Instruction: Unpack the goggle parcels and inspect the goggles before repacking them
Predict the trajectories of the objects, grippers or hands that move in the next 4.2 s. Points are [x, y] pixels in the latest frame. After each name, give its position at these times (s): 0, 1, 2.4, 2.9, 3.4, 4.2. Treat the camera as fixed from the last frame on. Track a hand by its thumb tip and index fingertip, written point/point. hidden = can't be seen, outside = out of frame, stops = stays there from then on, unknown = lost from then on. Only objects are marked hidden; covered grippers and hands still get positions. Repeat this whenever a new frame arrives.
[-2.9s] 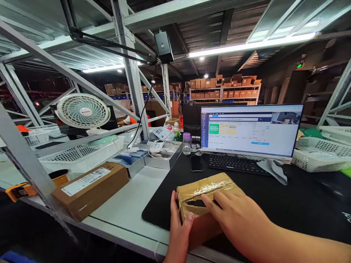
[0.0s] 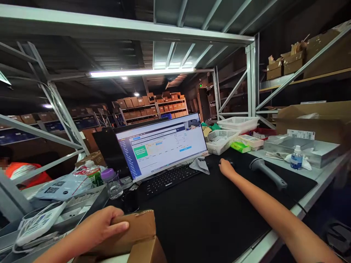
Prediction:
right hand: [216, 167]/[218, 164] [183, 188]/[176, 183] unknown

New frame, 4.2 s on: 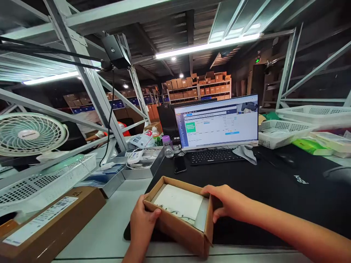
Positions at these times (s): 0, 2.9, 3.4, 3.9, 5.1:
brown cardboard shipping box: [180, 216] [152, 198] [113, 207] [113, 205] [120, 209]
printed goggle box sleeve: hidden [221, 178] [216, 179] [225, 169] [233, 162]
white paper slip: [178, 202] [201, 195] stops
left hand: [160, 204]/[152, 197] [118, 207]/[120, 201] [126, 223]/[92, 213] unknown
right hand: [216, 224]/[202, 195] [173, 192]/[164, 189] [222, 187]/[205, 159] [238, 177]/[232, 154] [243, 168]/[240, 152]

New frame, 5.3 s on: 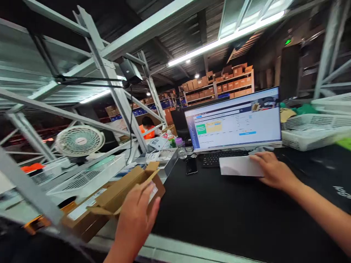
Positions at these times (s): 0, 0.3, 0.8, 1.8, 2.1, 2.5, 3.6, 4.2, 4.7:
printed goggle box sleeve: [241, 166] [222, 175] [219, 175] [220, 181] [222, 185] [217, 181] [220, 178] [187, 167] [185, 175]
silver inner box tray: hidden hidden hidden hidden hidden hidden [256, 172] [245, 177] [244, 173]
left hand: [158, 199]/[155, 184] [208, 200]/[187, 168] [211, 193]/[199, 167] [210, 196]/[198, 172] [212, 201]/[198, 174] [209, 195]/[194, 172] [209, 187]/[199, 172] [177, 168]/[166, 157] [188, 182]/[173, 165]
right hand: [259, 174]/[247, 158] [245, 180]/[232, 181] [242, 178]/[230, 166] [236, 170]/[231, 175] [241, 168]/[237, 173] [233, 179]/[232, 179] [261, 164]/[262, 165] [261, 168]/[264, 168] [259, 180]/[253, 159]

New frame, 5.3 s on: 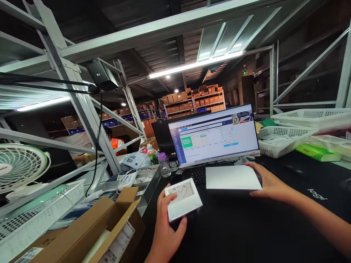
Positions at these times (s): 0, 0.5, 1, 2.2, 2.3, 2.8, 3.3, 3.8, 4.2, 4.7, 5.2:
printed goggle box sleeve: [183, 201] [167, 196] [172, 199] [159, 210] stops
silver inner box tray: [233, 181] [243, 225] [233, 229] [233, 229] [233, 229] [235, 225] [217, 208] [205, 189] [211, 179] stops
bunch of paper cards: hidden [228, 184] [228, 184] [224, 203] [224, 212] [212, 171] stops
black zippered goggle case: hidden [227, 169] [227, 169] [227, 169] [227, 169] [229, 184] [224, 167] [222, 178] [219, 208] [238, 220] [228, 209]
left hand: [182, 212]/[176, 198] [177, 202]/[157, 193] [183, 206]/[156, 199] [212, 247]/[198, 224] [217, 244]/[202, 214] [219, 243]/[216, 246] [210, 225]/[208, 231] [208, 196]/[204, 182] [212, 204]/[201, 187] [235, 250]/[223, 195] [227, 235]/[215, 192]
right hand: [251, 193]/[243, 166] [284, 246]/[273, 238] [265, 209]/[250, 203] [237, 218]/[226, 212] [243, 233]/[228, 221] [250, 199]/[234, 173] [244, 174]/[236, 160] [243, 183]/[232, 169] [235, 216]/[221, 221] [241, 196]/[229, 193] [239, 197]/[253, 204]

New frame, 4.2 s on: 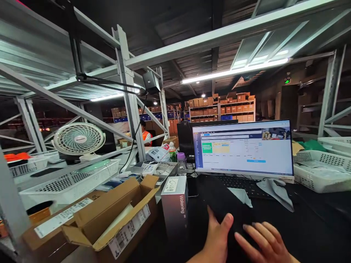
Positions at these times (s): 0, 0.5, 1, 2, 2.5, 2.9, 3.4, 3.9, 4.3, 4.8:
black zippered goggle case: [233, 219] [253, 237] [243, 224] [228, 212] [230, 207] [229, 210] [239, 214] [235, 215] hidden hidden
grey drawstring pouch: hidden hidden hidden [229, 216] [230, 208] [231, 209] [271, 175] [242, 198] [231, 211] [221, 204]
left hand: [226, 213]/[216, 194] outside/[239, 210] [236, 252]/[230, 204] [213, 200]/[226, 202] [235, 230]/[233, 212] [239, 235]/[239, 226] [247, 240]/[245, 247] unknown
right hand: [249, 236]/[233, 234] [260, 216]/[247, 209] [257, 217]/[273, 231] unknown

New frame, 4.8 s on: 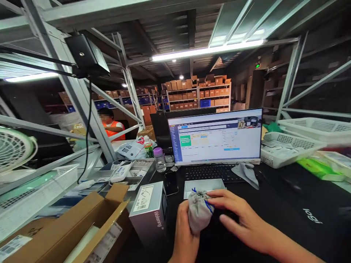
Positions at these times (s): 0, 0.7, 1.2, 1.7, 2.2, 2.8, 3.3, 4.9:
grey drawstring pouch: [200, 211] [211, 197] [215, 191] [211, 189] [208, 186] [210, 189] [210, 188] [205, 196]
dark-framed goggles: hidden hidden hidden hidden hidden [217, 187] [223, 183] [234, 180]
left hand: [196, 218]/[192, 201] [202, 204]/[214, 195] [211, 203]/[207, 193] [207, 197]/[198, 176] [203, 191]/[189, 172] [203, 195]/[199, 180] [207, 194]/[199, 179] [193, 203]/[189, 203]
right hand: [220, 217]/[207, 205] [227, 208]/[217, 197] [236, 193]/[232, 195] [224, 197]/[225, 200] [231, 213]/[227, 206] [230, 195]/[227, 199] [234, 186]/[228, 193] [237, 187]/[234, 183]

